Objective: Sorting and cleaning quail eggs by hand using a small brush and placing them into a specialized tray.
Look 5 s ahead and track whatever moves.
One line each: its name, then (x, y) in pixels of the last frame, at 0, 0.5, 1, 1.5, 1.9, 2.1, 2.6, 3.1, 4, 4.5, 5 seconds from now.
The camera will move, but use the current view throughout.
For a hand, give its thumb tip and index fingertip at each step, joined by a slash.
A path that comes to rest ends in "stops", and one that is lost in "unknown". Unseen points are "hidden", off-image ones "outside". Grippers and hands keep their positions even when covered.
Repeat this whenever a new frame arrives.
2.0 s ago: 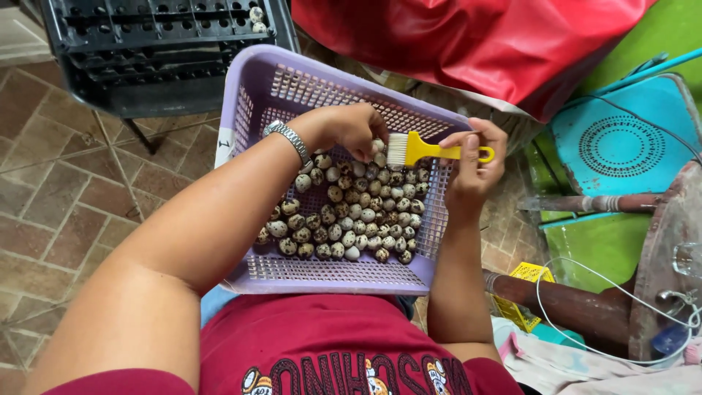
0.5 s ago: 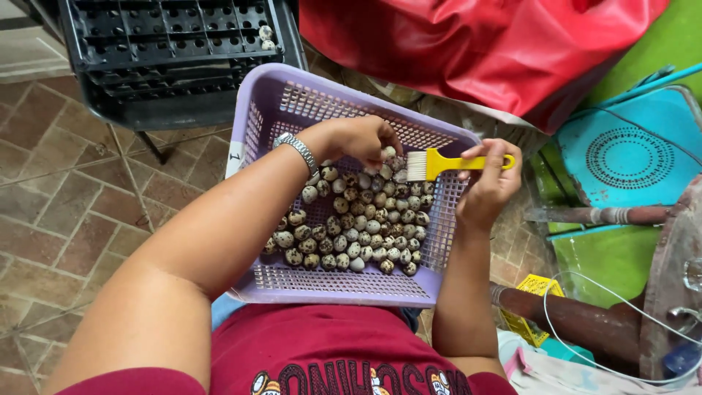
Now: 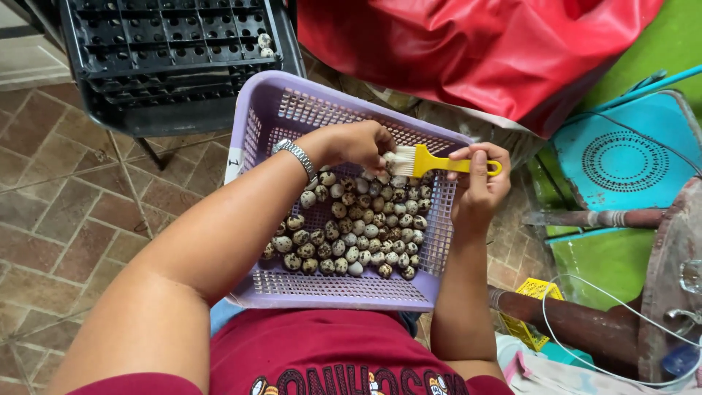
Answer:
yellow brush with white bristles: (439, 163) (448, 158) (452, 163) (456, 155) (472, 167) (471, 169) (462, 161) (457, 165) (454, 175) (457, 161) (455, 177)
speckled quail egg: (389, 159) (392, 154) (394, 155) (396, 145) (395, 147) (396, 155) (392, 156) (390, 159) (393, 150) (392, 153) (399, 147)
left hand: (388, 164)/(394, 157) (397, 161)/(399, 154) (399, 159)/(404, 153) (396, 155)/(404, 142) (393, 154)/(406, 144) (391, 162)/(407, 152) (394, 164)/(404, 155) (394, 164)/(398, 155) (397, 153)/(403, 149) (394, 159)/(400, 151) (402, 156)/(408, 146)
right hand: (485, 153)/(477, 148) (497, 152)/(496, 142) (510, 151)/(505, 137) (522, 149)/(500, 134) (525, 150)/(509, 138) (535, 157)/(506, 140) (525, 161)/(483, 150) (511, 156)/(471, 160) (505, 153)/(465, 167) (515, 155)/(477, 157) (504, 150)/(464, 166)

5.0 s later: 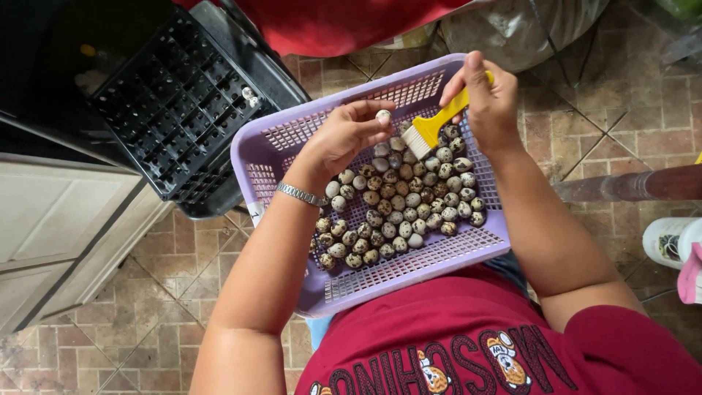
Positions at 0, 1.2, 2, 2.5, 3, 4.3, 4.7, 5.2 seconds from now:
yellow brush with white bristles: (443, 116) (434, 109) (447, 98) (443, 104) (439, 106) (460, 97) (433, 107) (451, 89)
right hand: (474, 57)/(450, 96) (485, 58)/(453, 87) (504, 44)/(468, 76) (498, 50)/(465, 82) (487, 52)/(458, 83) (513, 39)/(476, 77) (488, 52)/(453, 80) (473, 54)/(476, 66)

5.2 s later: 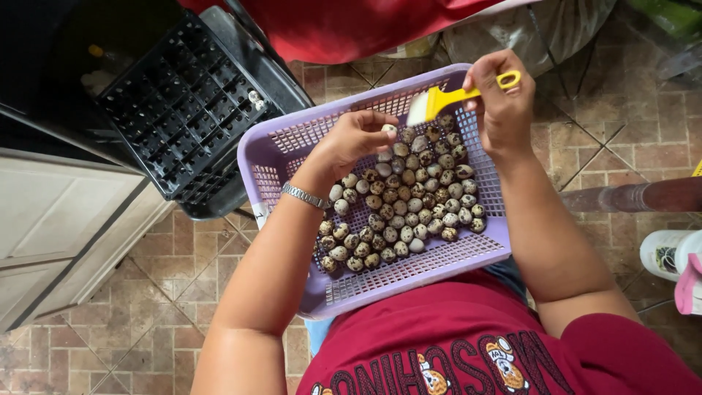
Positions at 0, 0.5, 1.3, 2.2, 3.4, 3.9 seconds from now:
yellow brush with white bristles: (455, 97) (452, 87) (448, 99) (462, 92) (455, 106) (419, 146)
speckled quail egg: (389, 132) (391, 126) (392, 131) (393, 135) (392, 128) (378, 145)
left hand: (396, 137)/(398, 125) (397, 135)/(402, 122) (393, 136)/(402, 125) (399, 140)/(401, 129) (392, 138)/(400, 123) (378, 154)/(389, 147)
right hand: (477, 63)/(481, 75) (484, 60)/(483, 35) (474, 65)/(475, 62) (495, 52)/(489, 47) (492, 69)/(478, 77) (445, 131)/(435, 123)

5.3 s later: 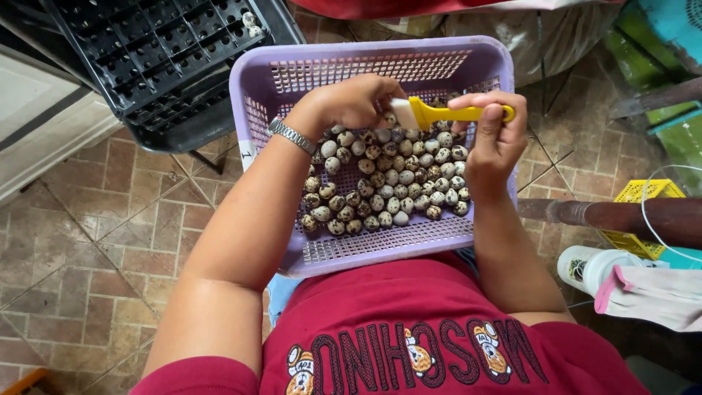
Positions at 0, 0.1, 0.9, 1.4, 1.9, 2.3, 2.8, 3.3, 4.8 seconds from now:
yellow brush with white bristles: (445, 114) (437, 115) (453, 109) (467, 105) (456, 108) (469, 104) (470, 103) (471, 102) (460, 105)
speckled quail egg: (389, 118) (387, 116) (392, 103) (399, 97) (398, 100) (402, 95) stops
left hand: (383, 129)/(402, 109) (384, 128)/(402, 110) (388, 109)/(402, 103) (394, 109)/(411, 98) (398, 108)/(412, 100) (399, 105)/(413, 93) (400, 98)/(414, 91) (399, 102)/(417, 88) (404, 96)/(416, 88)
right hand: (496, 108)/(474, 107) (486, 107)/(464, 106) (500, 99)/(485, 96) (518, 98)/(505, 89) (509, 100)/(497, 93) (520, 96)/(509, 87) (519, 95)/(506, 88) (520, 93)/(510, 86) (512, 96)/(499, 90)

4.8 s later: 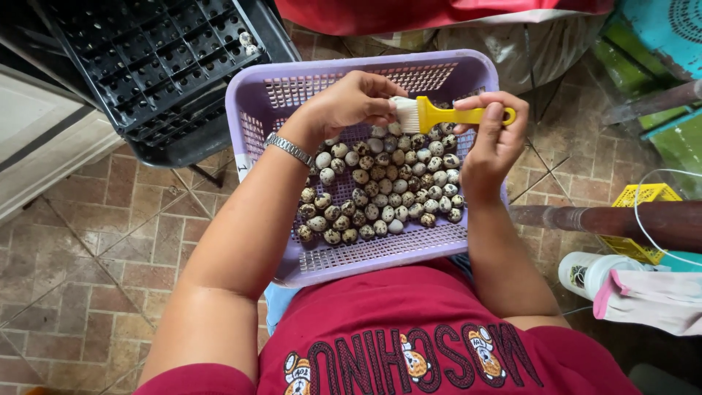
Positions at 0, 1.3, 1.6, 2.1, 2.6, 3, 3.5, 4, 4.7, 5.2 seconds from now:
yellow brush with white bristles: (448, 115) (448, 115) (461, 111) (467, 109) (469, 108) (464, 112) (462, 114) (452, 115) (463, 112) (460, 112)
left hand: (396, 107)/(408, 100) (397, 110)/(409, 93) (400, 107)/(409, 86) (401, 100)/(410, 85) (398, 105)/(410, 86) (399, 108)/(411, 92) (399, 108)/(412, 89) (399, 111)/(412, 93) stops
right hand: (497, 106)/(484, 101) (500, 108)/(487, 101) (516, 108)/(504, 98) (520, 103)/(509, 94) (525, 104)/(514, 95) (519, 107)/(506, 98) (522, 106)/(510, 97) (510, 106)/(496, 99) (513, 105)/(502, 98) (514, 106)/(504, 98)

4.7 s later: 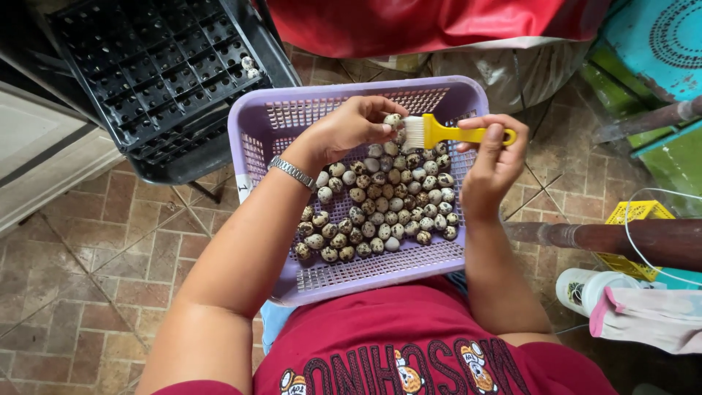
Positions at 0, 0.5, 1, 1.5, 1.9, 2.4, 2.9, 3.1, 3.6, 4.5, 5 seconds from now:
yellow brush with white bristles: (453, 134) (451, 133) (460, 130) (461, 132) (464, 130) (466, 130) (467, 128) (465, 130) (454, 133) (440, 140) (452, 138)
right hand: (500, 128)/(489, 120) (501, 129)/(492, 120) (512, 126)/(501, 117) (511, 128)/(501, 119) (519, 126)/(508, 117) (520, 125)/(508, 116) (525, 124)/(514, 115) (524, 126)/(513, 118) (515, 126)/(502, 118) (485, 131)/(481, 120) (496, 132)/(492, 118)

